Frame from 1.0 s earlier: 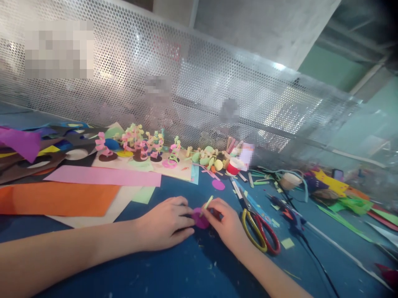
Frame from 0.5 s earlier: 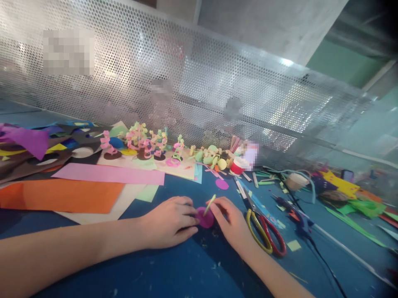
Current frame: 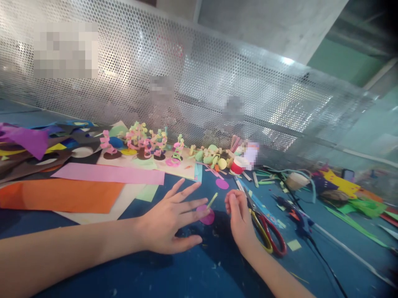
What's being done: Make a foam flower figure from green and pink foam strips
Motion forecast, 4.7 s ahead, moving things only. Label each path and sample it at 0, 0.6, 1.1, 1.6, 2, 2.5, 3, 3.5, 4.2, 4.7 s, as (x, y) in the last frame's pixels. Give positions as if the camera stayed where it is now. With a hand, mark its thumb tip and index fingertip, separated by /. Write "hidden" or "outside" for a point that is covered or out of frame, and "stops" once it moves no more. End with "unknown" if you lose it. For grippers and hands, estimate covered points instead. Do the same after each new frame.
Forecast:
purple foam disc with green stem: (206, 214) (204, 214) (203, 220) (202, 187) (198, 189) stops
wide pink foam strip: (109, 175) (109, 175) (109, 175) (107, 177) (106, 177) (167, 210) (179, 211) (179, 210) (178, 209) (180, 207)
left hand: (196, 241)/(213, 214) outside/(220, 275) (196, 227)/(192, 221) (145, 184)/(147, 172) (144, 178)/(144, 177) (188, 232)/(188, 234) (178, 221)/(179, 223) (171, 213)/(181, 210) (173, 211)/(182, 211) (191, 233)/(208, 223)
right hand: (233, 196)/(228, 199) (208, 231)/(207, 227) (225, 199)/(225, 185) (206, 184)/(202, 182) (203, 188)/(208, 180) (200, 235)/(200, 232) (221, 228)/(220, 231) (219, 225)/(218, 229) (217, 221)/(225, 229) (217, 220)/(224, 229)

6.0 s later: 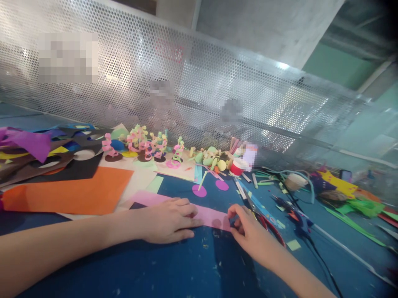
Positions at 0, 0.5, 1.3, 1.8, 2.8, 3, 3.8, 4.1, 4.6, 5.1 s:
left hand: (192, 236)/(208, 225) (193, 234)/(205, 226) (172, 213)/(178, 216) (169, 213)/(175, 216) (151, 208)/(159, 210) (149, 208)/(156, 208) (139, 207)/(147, 205) (138, 207)/(144, 206) (138, 199)/(141, 202) (134, 205)/(138, 203)
right hand: (235, 227)/(228, 220) (211, 229)/(201, 224) (206, 235)/(194, 222) (197, 234)/(188, 221) (181, 229)/(168, 220) (180, 230)/(168, 217) (171, 228)/(160, 215) (165, 226)/(157, 214) (160, 227)/(151, 211) (161, 230)/(152, 212)

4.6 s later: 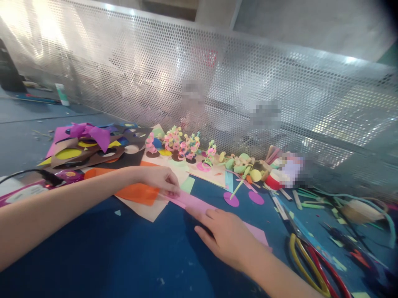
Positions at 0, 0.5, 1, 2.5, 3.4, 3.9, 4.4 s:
left hand: (178, 195)/(178, 198) (174, 200)/(176, 199) (170, 198)/(174, 198) (176, 202)/(183, 197) (171, 200)/(180, 195) (167, 196)/(181, 196) (177, 204)/(184, 197)

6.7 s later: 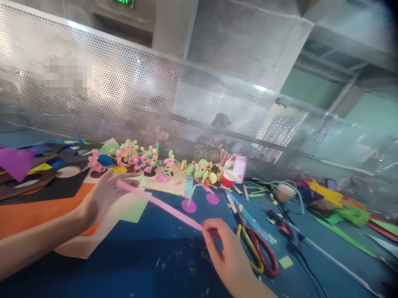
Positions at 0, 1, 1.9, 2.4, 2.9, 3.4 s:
wide pink foam strip: (162, 204) (166, 255) (180, 274) (178, 248) (181, 242) (169, 218)
left hand: (121, 174)/(138, 176) (162, 251)/(175, 239) (185, 250)/(182, 273) (176, 217)/(179, 233) (172, 218)/(179, 222) (162, 203)/(167, 204)
right hand: (207, 234)/(203, 232) (192, 241)/(185, 256) (197, 227)/(196, 229) (187, 237)/(192, 247) (190, 238)/(192, 250) (246, 231)/(257, 238)

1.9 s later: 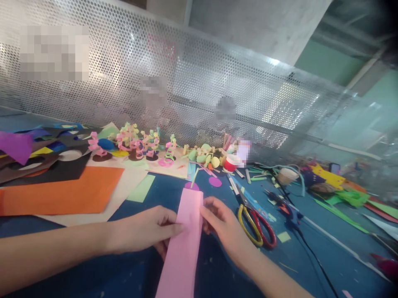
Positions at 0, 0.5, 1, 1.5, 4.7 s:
wide pink foam strip: (185, 247) (182, 225) (185, 219) (173, 198) (134, 138)
scissors with red and yellow handles: (249, 213) (249, 213) (249, 213) (250, 214) (193, 195)
left hand: (189, 226)/(187, 245) (180, 196)/(183, 211) (176, 198)/(183, 201) (165, 184)/(171, 185) (122, 127)/(128, 129)
right hand: (201, 205)/(200, 208) (191, 215)/(196, 223) (194, 216)/(196, 226) (248, 210)/(258, 216) (189, 198)/(189, 217)

